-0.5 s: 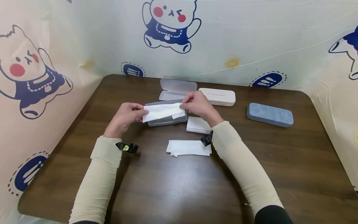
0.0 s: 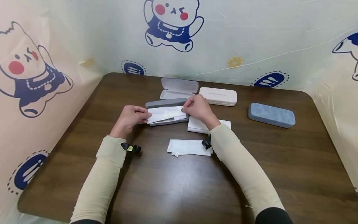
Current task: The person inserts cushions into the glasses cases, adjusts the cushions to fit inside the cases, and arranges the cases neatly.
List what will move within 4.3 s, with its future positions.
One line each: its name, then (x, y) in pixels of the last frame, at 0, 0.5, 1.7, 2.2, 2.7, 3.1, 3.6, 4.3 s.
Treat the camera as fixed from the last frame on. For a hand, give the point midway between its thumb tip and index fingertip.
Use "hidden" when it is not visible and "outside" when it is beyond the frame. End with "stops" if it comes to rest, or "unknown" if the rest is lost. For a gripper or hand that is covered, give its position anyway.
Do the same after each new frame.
left hand: (145, 114) (146, 115) (142, 107) (141, 104) (142, 110) (142, 114) (156, 126) (169, 144)
right hand: (178, 110) (178, 109) (177, 99) (175, 101) (176, 107) (178, 109) (188, 113) (201, 142)

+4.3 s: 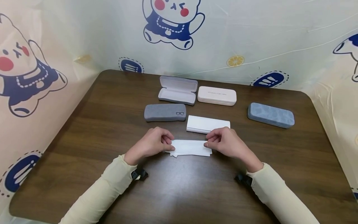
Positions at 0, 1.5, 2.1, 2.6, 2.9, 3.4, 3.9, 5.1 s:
folded white cloth: (190, 147) (189, 139) (180, 111) (175, 95) stops
left hand: (168, 145) (168, 135) (158, 105) (154, 89) (155, 87) (157, 88) (158, 89) (150, 81)
right hand: (200, 143) (206, 137) (194, 110) (188, 96) (187, 93) (187, 96) (188, 96) (194, 84)

